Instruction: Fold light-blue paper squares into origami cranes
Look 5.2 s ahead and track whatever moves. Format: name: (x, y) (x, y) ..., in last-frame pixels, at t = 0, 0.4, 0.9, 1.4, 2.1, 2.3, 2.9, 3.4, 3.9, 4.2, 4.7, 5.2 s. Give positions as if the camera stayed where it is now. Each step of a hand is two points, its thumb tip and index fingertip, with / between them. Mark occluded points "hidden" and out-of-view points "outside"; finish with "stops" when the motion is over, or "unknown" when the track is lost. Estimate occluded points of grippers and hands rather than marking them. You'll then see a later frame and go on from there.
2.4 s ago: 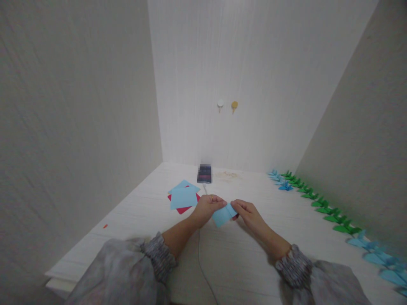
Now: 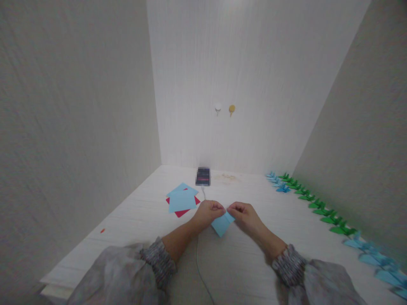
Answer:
folded light-blue paper: (222, 224) (221, 219) (224, 216) (232, 216) (229, 216) (228, 218) (226, 217) (226, 219) (225, 221) (225, 222) (226, 217) (225, 217)
right hand: (228, 210)/(228, 214) (235, 205)/(235, 210) (229, 207)/(228, 212) (232, 210)/(231, 215) (230, 209)/(230, 211) (231, 209)/(227, 208) (233, 212)/(226, 210) (233, 213)/(226, 212) (227, 211)/(226, 217) (228, 211)/(227, 217) (234, 209)/(234, 215) (233, 207)/(231, 213)

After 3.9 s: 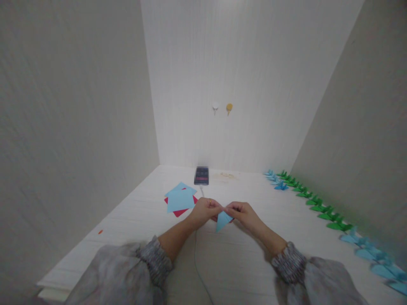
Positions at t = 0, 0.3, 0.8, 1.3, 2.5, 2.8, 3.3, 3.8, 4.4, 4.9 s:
folded light-blue paper: (223, 219) (223, 220) (224, 215) (223, 215) (220, 207) (226, 209) stops
left hand: (224, 208)/(224, 211) (223, 208)/(224, 212) (223, 206)/(223, 209) (222, 206)/(222, 210) (216, 199)/(216, 203) (221, 204)/(221, 205) (220, 203)/(219, 201) (220, 203)/(218, 202) (224, 206)/(218, 204) (221, 203)/(217, 201)
right hand: (225, 209)/(225, 215) (226, 209)/(226, 215) (232, 207)/(233, 213) (231, 205)/(229, 211) (236, 202)/(234, 206) (226, 208)/(225, 211) (224, 211)/(224, 211) (227, 208)/(222, 207) (224, 211)/(222, 207) (228, 205)/(223, 202)

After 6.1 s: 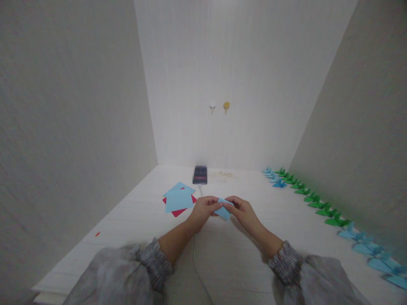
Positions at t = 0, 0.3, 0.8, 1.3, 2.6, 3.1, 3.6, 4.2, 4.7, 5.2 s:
folded light-blue paper: (224, 209) (223, 212) (221, 216) (220, 212) (226, 201) (227, 200) (225, 203) (223, 198) stops
left hand: (223, 204)/(224, 203) (223, 202)/(222, 204) (222, 202)/(219, 207) (219, 199)/(217, 203) (219, 199)/(220, 195) (225, 208)/(224, 195) (225, 208)/(222, 202) (225, 209)/(221, 202) (224, 204)/(221, 201) (222, 201)/(218, 202)
right hand: (226, 204)/(223, 203) (227, 203)/(225, 208) (226, 207)/(226, 213) (222, 208)/(224, 213) (228, 209)/(225, 199) (232, 205)/(228, 197) (230, 205)/(225, 203) (229, 206)/(229, 207) (231, 203)/(232, 204) (231, 202)/(230, 203)

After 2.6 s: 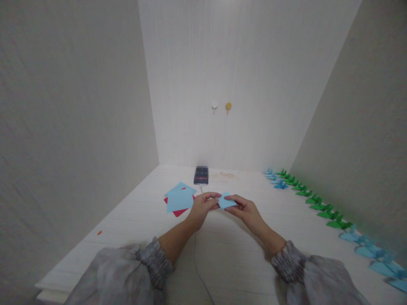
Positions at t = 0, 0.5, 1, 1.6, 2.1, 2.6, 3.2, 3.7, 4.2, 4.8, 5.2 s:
left hand: (219, 200)/(221, 196) (225, 208)/(225, 196) (225, 208)/(222, 203) (226, 210)/(222, 203) (224, 205)/(221, 202) (222, 202)/(218, 203) (220, 198)/(216, 201) (220, 198)/(215, 200) (221, 201)/(216, 202) stops
right hand: (228, 210)/(225, 199) (232, 206)/(229, 198) (230, 206)/(225, 204) (230, 207)/(229, 208) (231, 204)/(232, 204) (231, 203)/(230, 204) (229, 202)/(231, 205) (231, 201)/(231, 202) (228, 204)/(227, 213) (227, 206)/(225, 216) (227, 207)/(225, 218)

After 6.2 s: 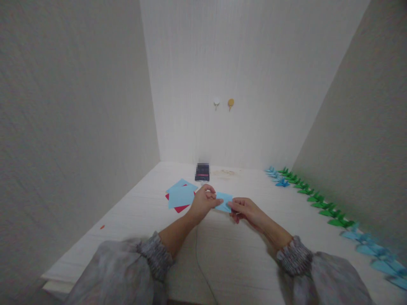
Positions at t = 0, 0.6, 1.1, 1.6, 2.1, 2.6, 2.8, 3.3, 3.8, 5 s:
left hand: (223, 200)/(214, 193) (223, 199)/(214, 193) (222, 196)/(214, 192) (222, 199)/(215, 191) (221, 198)/(215, 193) (224, 202)/(216, 197) (221, 196)/(213, 193) (221, 198)/(216, 193) (224, 200)/(216, 194) (228, 211)/(230, 197)
right hand: (229, 204)/(230, 212) (228, 206)/(231, 213) (231, 206)/(235, 212) (228, 210)/(233, 215) (228, 205)/(229, 210) (226, 207)/(226, 210) (229, 204)/(231, 210) (236, 198)/(232, 190) (227, 214)/(224, 203) (232, 198)/(235, 205)

